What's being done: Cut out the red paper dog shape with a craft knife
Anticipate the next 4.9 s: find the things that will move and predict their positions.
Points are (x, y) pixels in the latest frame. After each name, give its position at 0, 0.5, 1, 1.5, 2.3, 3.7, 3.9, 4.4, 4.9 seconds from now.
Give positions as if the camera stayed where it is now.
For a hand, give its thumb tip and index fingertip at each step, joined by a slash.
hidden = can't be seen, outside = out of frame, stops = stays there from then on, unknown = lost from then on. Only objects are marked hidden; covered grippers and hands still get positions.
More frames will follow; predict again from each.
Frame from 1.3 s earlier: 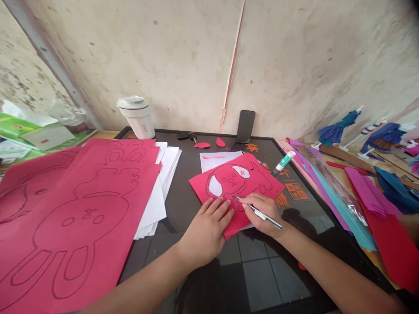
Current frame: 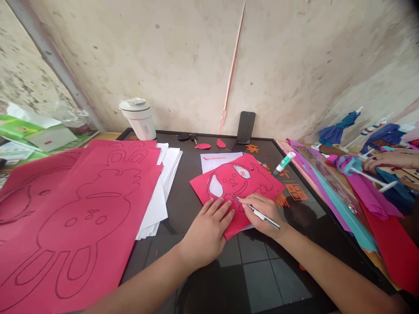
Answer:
red paper sheet with dog drawing: (237, 190) (237, 190) (237, 189) (237, 189) (239, 183) (228, 187) (227, 187) (226, 189) (223, 192)
silver craft knife: (260, 215) (256, 213) (258, 214) (261, 206) (268, 201) (263, 203) (264, 203) (269, 207) (267, 195)
left hand: (221, 231)/(235, 213) (220, 230)/(235, 213) (223, 233)/(234, 212) (214, 228)/(231, 215) (226, 232)/(237, 219) (237, 252)/(238, 224) (235, 254)/(245, 225) (234, 254)/(246, 227) (237, 258)/(245, 222)
right hand: (246, 204)/(238, 203) (242, 204)/(234, 201) (245, 204)/(237, 205) (246, 199)/(240, 196) (252, 197)/(245, 191) (249, 196)/(245, 195) (248, 193)/(245, 190) (253, 197)/(250, 197) (253, 187)/(249, 182)

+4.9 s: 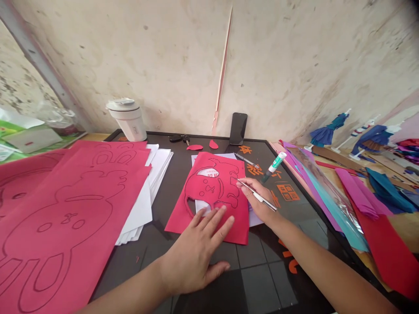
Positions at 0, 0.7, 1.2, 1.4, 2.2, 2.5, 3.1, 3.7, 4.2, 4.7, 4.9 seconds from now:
red paper sheet with dog drawing: (212, 193) (209, 190) (209, 191) (208, 191) (207, 191) (209, 191) (208, 186) stops
silver craft knife: (257, 195) (254, 209) (250, 218) (249, 220) (250, 221) (255, 215) (252, 207) (249, 206) (251, 209) stops
left hand: (226, 262)/(234, 223) (230, 262)/(230, 221) (229, 264)/(233, 225) (229, 264)/(232, 225) (231, 264)/(232, 226) (221, 222)/(227, 209) (225, 214)/(222, 192) (224, 214)/(224, 196) stops
right hand: (243, 188)/(239, 183) (239, 203)/(235, 205) (236, 207)/(231, 209) (235, 208)/(231, 211) (236, 208)/(232, 210) (239, 204)/(234, 205) (237, 200)/(231, 198) (234, 200)/(228, 199) (236, 201)/(228, 202) (238, 203)/(230, 205) (238, 204)/(231, 206)

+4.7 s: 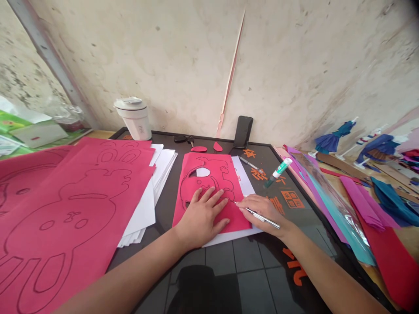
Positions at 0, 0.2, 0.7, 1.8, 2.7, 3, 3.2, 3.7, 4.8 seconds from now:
red paper sheet with dog drawing: (210, 189) (210, 189) (210, 190) (210, 189) (213, 191) (214, 186) (215, 187) (221, 181) (221, 185)
silver craft knife: (258, 215) (258, 216) (259, 218) (253, 213) (265, 202) (260, 208) (258, 212) (260, 208) (253, 210)
left hand: (228, 219)/(228, 201) (228, 219)/(228, 201) (228, 219)/(228, 201) (228, 219)/(228, 199) (223, 220)/(231, 209) (213, 207)/(220, 205) (231, 220)/(226, 198) (231, 219)/(228, 201) (244, 250)/(235, 220)
right hand: (242, 209)/(234, 210) (242, 209)/(235, 212) (244, 210)/(236, 213) (239, 205)/(231, 206) (249, 193)/(243, 187) (245, 199)/(239, 191) (243, 202)/(239, 197) (247, 199)/(240, 190) (234, 210)/(228, 206)

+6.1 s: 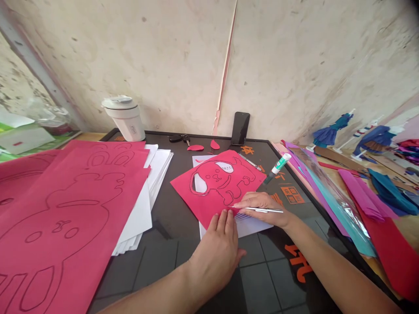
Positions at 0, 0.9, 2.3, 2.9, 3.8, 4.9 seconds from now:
red paper sheet with dog drawing: (220, 183) (224, 186) (225, 189) (234, 186) (234, 187) (231, 195)
silver craft knife: (257, 209) (259, 220) (258, 197) (255, 200) (255, 210) (259, 203)
left hand: (245, 249)/(235, 221) (241, 250)/(228, 219) (238, 248)/(226, 217) (239, 249)/(225, 220) (239, 251)/(226, 222) (240, 259)/(228, 227)
right hand: (241, 213)/(231, 210) (240, 207)/(234, 201) (239, 200)/(235, 196) (240, 203)/(235, 205) (242, 215)/(232, 212) (245, 207)/(237, 207)

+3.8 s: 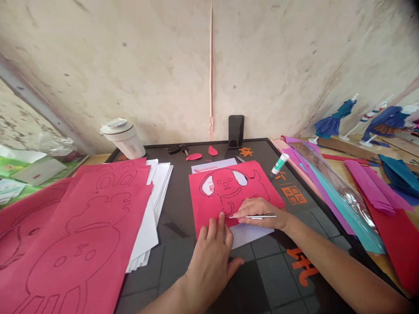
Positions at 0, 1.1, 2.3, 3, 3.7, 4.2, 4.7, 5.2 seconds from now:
red paper sheet with dog drawing: (233, 194) (233, 203) (231, 194) (232, 195) stops
silver craft knife: (253, 217) (256, 211) (262, 193) (251, 210) (251, 233) (250, 234) (251, 238) (254, 237)
left hand: (242, 257)/(228, 229) (243, 264)/(230, 233) (237, 258)/(227, 228) (234, 260)/(231, 237) (225, 254)/(228, 232) stops
right hand: (241, 224)/(232, 221) (243, 216)/(236, 216) (248, 195)/(244, 199) (237, 210)/(229, 208) (237, 226)/(228, 221) (237, 227)/(227, 222) (240, 228)/(228, 223) (244, 228)/(229, 222)

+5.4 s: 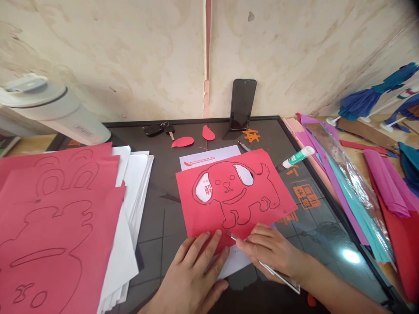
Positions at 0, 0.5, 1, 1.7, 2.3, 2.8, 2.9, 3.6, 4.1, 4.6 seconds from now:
silver craft knife: (266, 266) (271, 261) (273, 258) (268, 243) (270, 258) (274, 234) (275, 232) (276, 243) (282, 249) (269, 245)
left hand: (225, 278)/(230, 250) (224, 277)/(228, 251) (224, 277)/(228, 251) (216, 259)/(223, 250) (243, 284)/(234, 283) unknown
right hand: (250, 248)/(234, 243) (255, 246)/(238, 242) (257, 242)/(242, 241) (255, 241)/(244, 242) (258, 260)/(243, 257) (264, 233)/(251, 229) (263, 231)/(251, 228) (255, 238)/(245, 234) (260, 235)/(249, 229) (249, 234)/(240, 226)

